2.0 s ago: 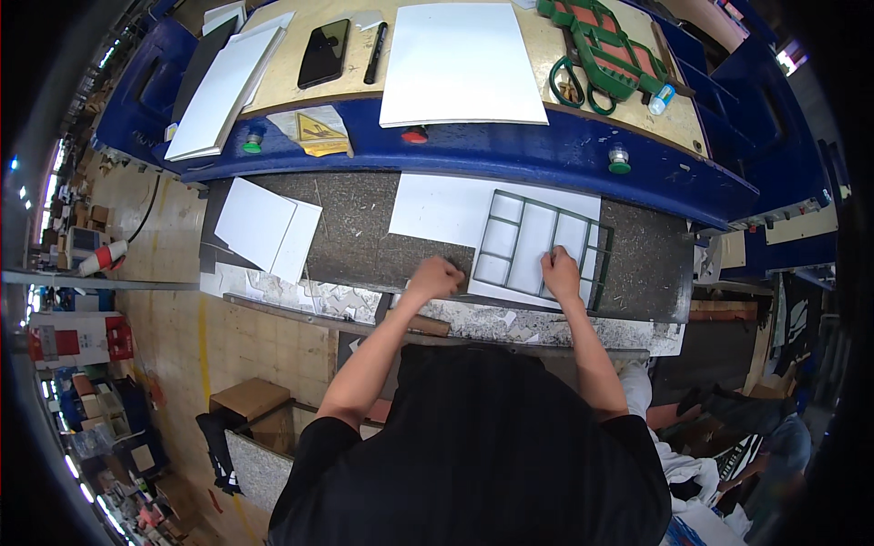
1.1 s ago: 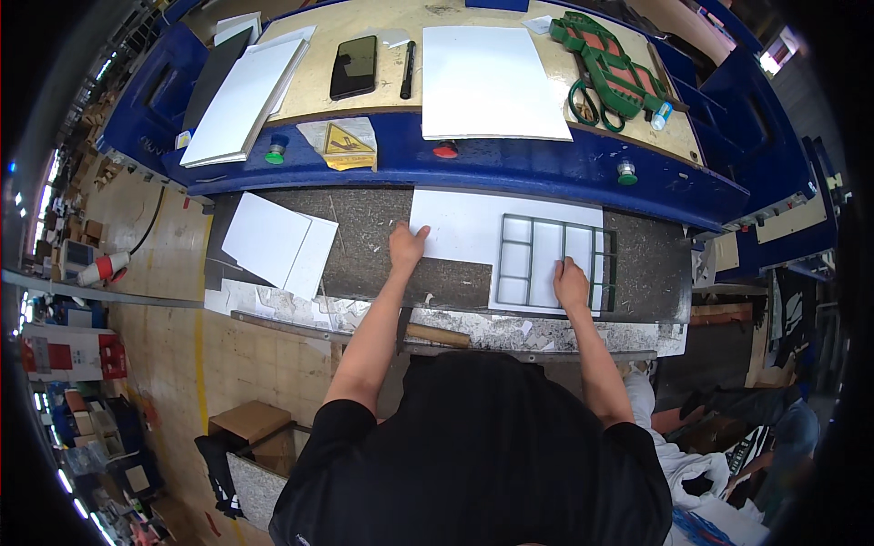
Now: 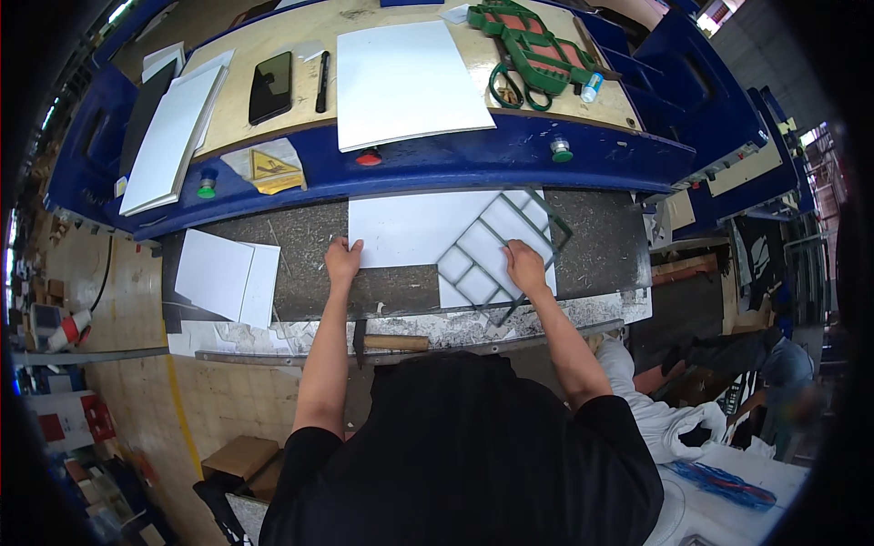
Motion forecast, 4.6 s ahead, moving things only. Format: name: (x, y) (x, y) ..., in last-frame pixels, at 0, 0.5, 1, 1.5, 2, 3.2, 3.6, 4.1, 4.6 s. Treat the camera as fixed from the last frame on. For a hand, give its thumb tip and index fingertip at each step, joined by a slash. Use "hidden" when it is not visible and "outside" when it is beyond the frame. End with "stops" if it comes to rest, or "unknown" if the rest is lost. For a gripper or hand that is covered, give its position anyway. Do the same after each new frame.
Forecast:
green metal grid cutting die: (504, 251) (503, 243) (505, 248) (503, 246) (511, 230) (467, 242) (414, 228) stops
left hand: (360, 242)/(349, 247) (357, 243)/(345, 247) (349, 248)/(336, 253) (352, 242)/(338, 247) (364, 233)/(346, 234) (353, 256)/(342, 254) (326, 289)/(310, 276) (373, 279)/(356, 262) (372, 279)/(365, 272)
right hand: (505, 248)/(510, 249) (509, 240)/(506, 237) (514, 247)/(507, 242) (516, 244)/(507, 240) (516, 227)/(518, 224) (468, 237)/(473, 244) (409, 217)/(414, 225) (407, 219)/(410, 233) (451, 225)/(456, 214)

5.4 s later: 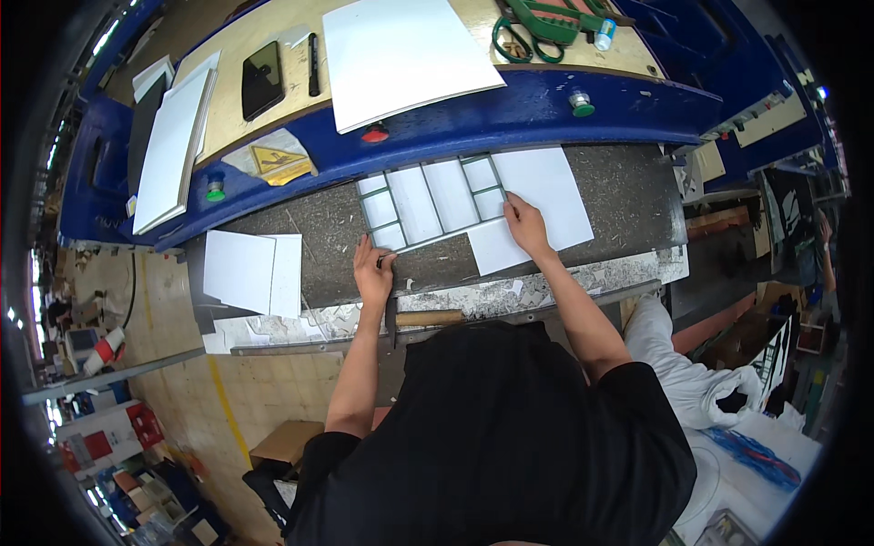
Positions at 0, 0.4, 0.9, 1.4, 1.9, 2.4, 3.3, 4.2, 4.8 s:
right hand: (508, 204)/(508, 194) (502, 207)/(501, 196) (503, 209)/(505, 198) (502, 207)/(503, 197) (507, 205)/(508, 195) (498, 192)/(508, 190) (501, 192)/(505, 191) (513, 189)/(516, 190) (571, 205)/(588, 192)

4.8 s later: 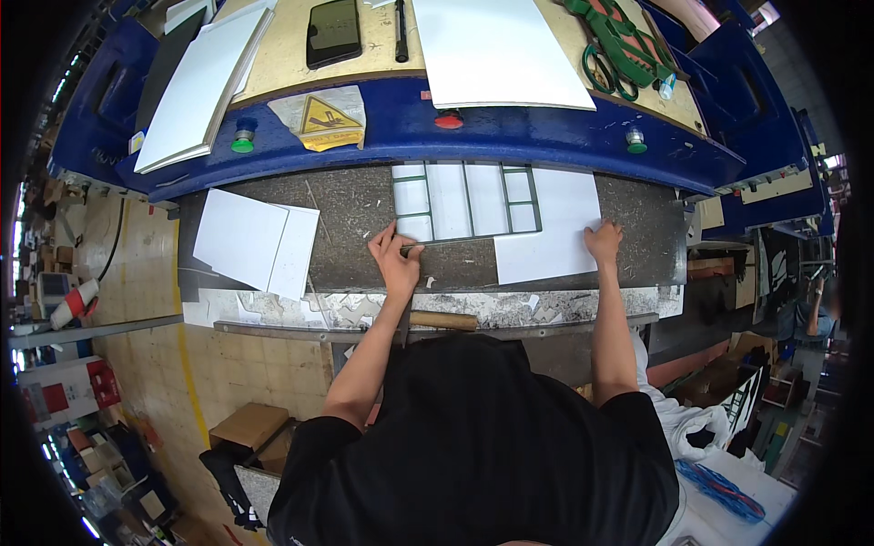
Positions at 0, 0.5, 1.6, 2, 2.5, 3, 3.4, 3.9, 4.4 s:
right hand: (588, 231)/(604, 221) (548, 213)/(556, 207) (529, 211)/(534, 204) (530, 211)/(534, 205) stops

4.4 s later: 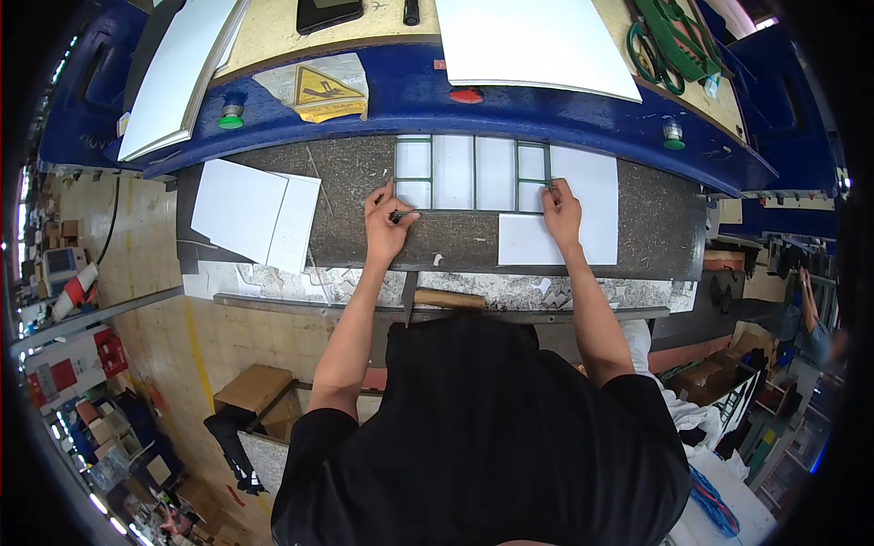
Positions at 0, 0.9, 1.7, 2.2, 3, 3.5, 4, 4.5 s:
sliding press table with dark cutting mat: (449, 220) (449, 220) (449, 220) (449, 220) (445, 243) (446, 243) (450, 241) (447, 222)
left hand: (416, 216)/(410, 210) (413, 219)/(406, 212) (415, 215)/(409, 207) (389, 223)/(387, 198) (396, 285)/(394, 286) (398, 288)/(396, 286) (399, 286)/(397, 284) (421, 225)/(422, 220)
right hand: (546, 190)/(550, 189) (545, 193)/(549, 191) (548, 184)/(550, 188) (559, 189)/(555, 189) (657, 240)/(679, 236) (567, 299)/(568, 294) (568, 295)/(569, 292) (553, 235)/(554, 243)

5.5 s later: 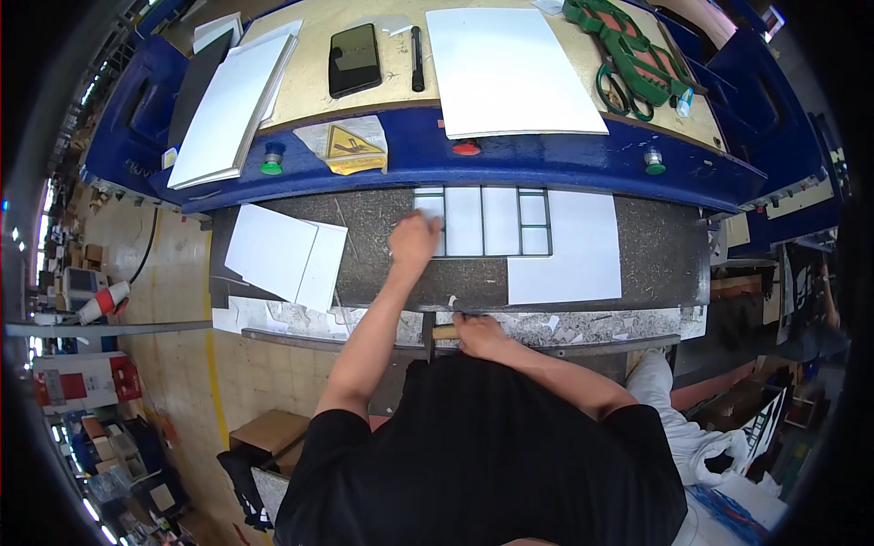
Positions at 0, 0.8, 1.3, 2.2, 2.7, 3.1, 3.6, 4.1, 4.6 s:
green metal grid cutting die: (482, 220) (480, 214) (478, 218) (478, 226) (480, 228) (476, 227) (473, 224) (474, 223) (477, 254)
rectangular white cut sheet stack: (479, 221) (479, 221) (479, 221) (479, 221) (479, 221) (479, 221) (479, 221) (479, 221) (480, 256)
hammer with wooden handle: (449, 332) (540, 316) (488, 344) (512, 301) (503, 305) (451, 326) (457, 333) stops
left hand: (443, 221)/(424, 226) (417, 238)/(405, 249) (413, 248)/(401, 256) (412, 250)/(400, 260) (412, 249)/(396, 263) (408, 250)/(395, 262) (408, 252)/(400, 260) (405, 260)/(397, 262) (419, 301)/(406, 309)
right hand: (461, 343)/(460, 327) (500, 318)/(508, 323) (483, 342)/(489, 340) (504, 333)/(508, 328) (500, 338)/(506, 336) (474, 327)/(489, 320) (539, 252)/(544, 263) (534, 253)/(540, 260) (549, 291)/(557, 297)

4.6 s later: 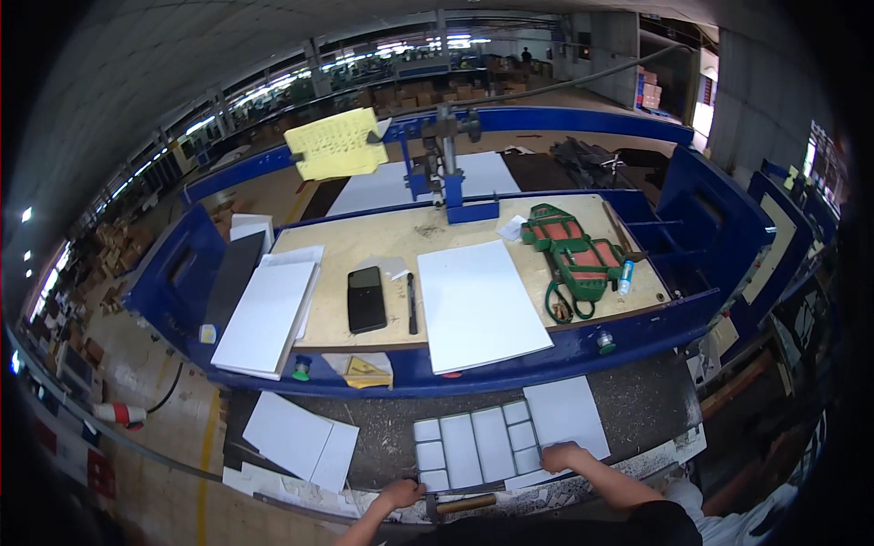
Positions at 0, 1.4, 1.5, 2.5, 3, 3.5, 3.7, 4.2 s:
green metal grid cutting die: (477, 446) (499, 428) (497, 426) (620, 422) (594, 438) (623, 442) (612, 439) (559, 437)
large notched white sheet stack: (564, 423) (564, 423) (564, 423) (564, 423) (564, 423) (564, 430) (563, 440) (561, 441)
rectangular white cut sheet stack: (477, 448) (448, 456) (443, 455) (427, 445) (312, 435) (323, 438) stops
left hand: (426, 486)/(414, 494) (457, 468)/(448, 477) (460, 467)/(449, 477) (405, 428)/(401, 427) (314, 461)/(296, 459) (521, 494)/(532, 454) (503, 502)/(517, 466) (507, 497)/(506, 471)
right hand: (544, 466)/(553, 470) (501, 443)/(514, 455) (502, 437)/(514, 452) (625, 437)/(614, 447) (598, 440)/(598, 456) (631, 436)/(637, 450) (619, 437)/(627, 443) (566, 438)/(578, 439)

